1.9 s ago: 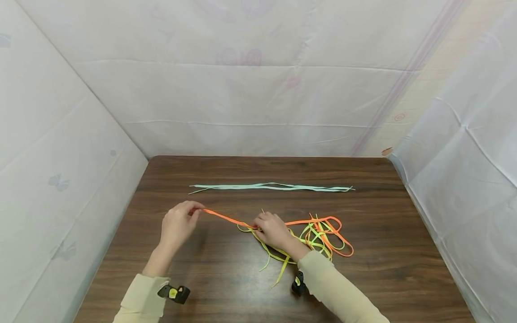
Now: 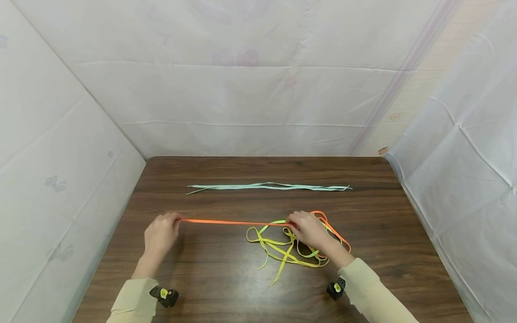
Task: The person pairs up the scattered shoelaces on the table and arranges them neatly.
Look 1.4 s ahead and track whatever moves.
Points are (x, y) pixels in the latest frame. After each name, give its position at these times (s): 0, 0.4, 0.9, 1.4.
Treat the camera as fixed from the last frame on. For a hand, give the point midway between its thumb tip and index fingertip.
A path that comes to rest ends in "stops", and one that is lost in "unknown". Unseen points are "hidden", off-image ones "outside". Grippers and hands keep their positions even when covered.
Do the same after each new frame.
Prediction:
left hand: (173, 221) (170, 221) (161, 221) (155, 221)
right hand: (281, 227) (292, 226) (302, 222) (313, 220)

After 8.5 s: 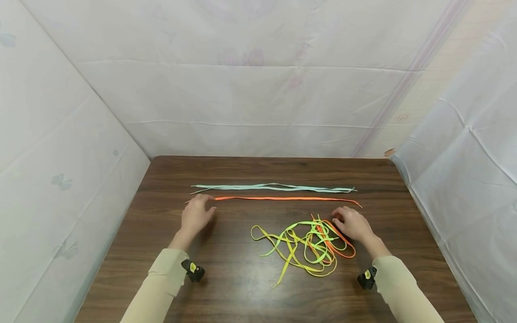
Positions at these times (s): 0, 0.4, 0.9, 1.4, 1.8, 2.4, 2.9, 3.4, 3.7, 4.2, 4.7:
orange shoelace: (332, 238) (332, 238) (332, 238) (331, 238) (332, 237) (331, 233) (330, 232) (330, 231) (328, 231) (326, 231) (321, 230)
left hand: (207, 205) (223, 209) (244, 213) (266, 219) (281, 224) (299, 224) (312, 221) (319, 227) (314, 227) (310, 231) (298, 230)
right hand: (328, 220) (330, 229) (339, 239) (345, 248) (345, 244) (340, 239) (339, 238) (336, 238) stops

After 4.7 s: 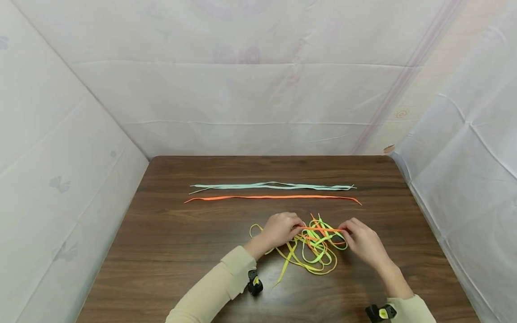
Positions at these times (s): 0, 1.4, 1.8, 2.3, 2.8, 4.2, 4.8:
orange shoelace: (321, 229) (298, 223) (292, 224) (286, 223) (279, 222) (272, 221) (270, 218)
left hand: (297, 229) (251, 225) (240, 225) (220, 223) (203, 221) (173, 221) (167, 217)
right hand: (335, 233) (337, 224) (337, 225) (339, 225) (342, 224) (357, 223) (360, 220)

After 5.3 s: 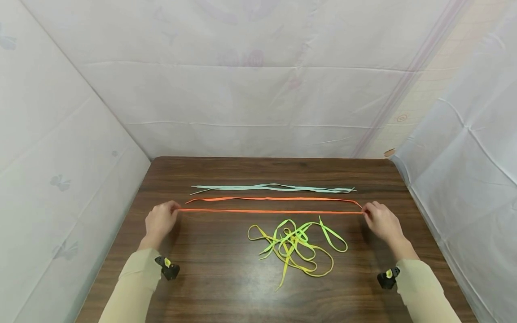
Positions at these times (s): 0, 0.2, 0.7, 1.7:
orange shoelace: (271, 211) (272, 209) (273, 205) (274, 201)
left hand: (170, 209) (171, 207) (176, 204) (180, 200)
right hand: (359, 214) (359, 211) (359, 207) (355, 202)

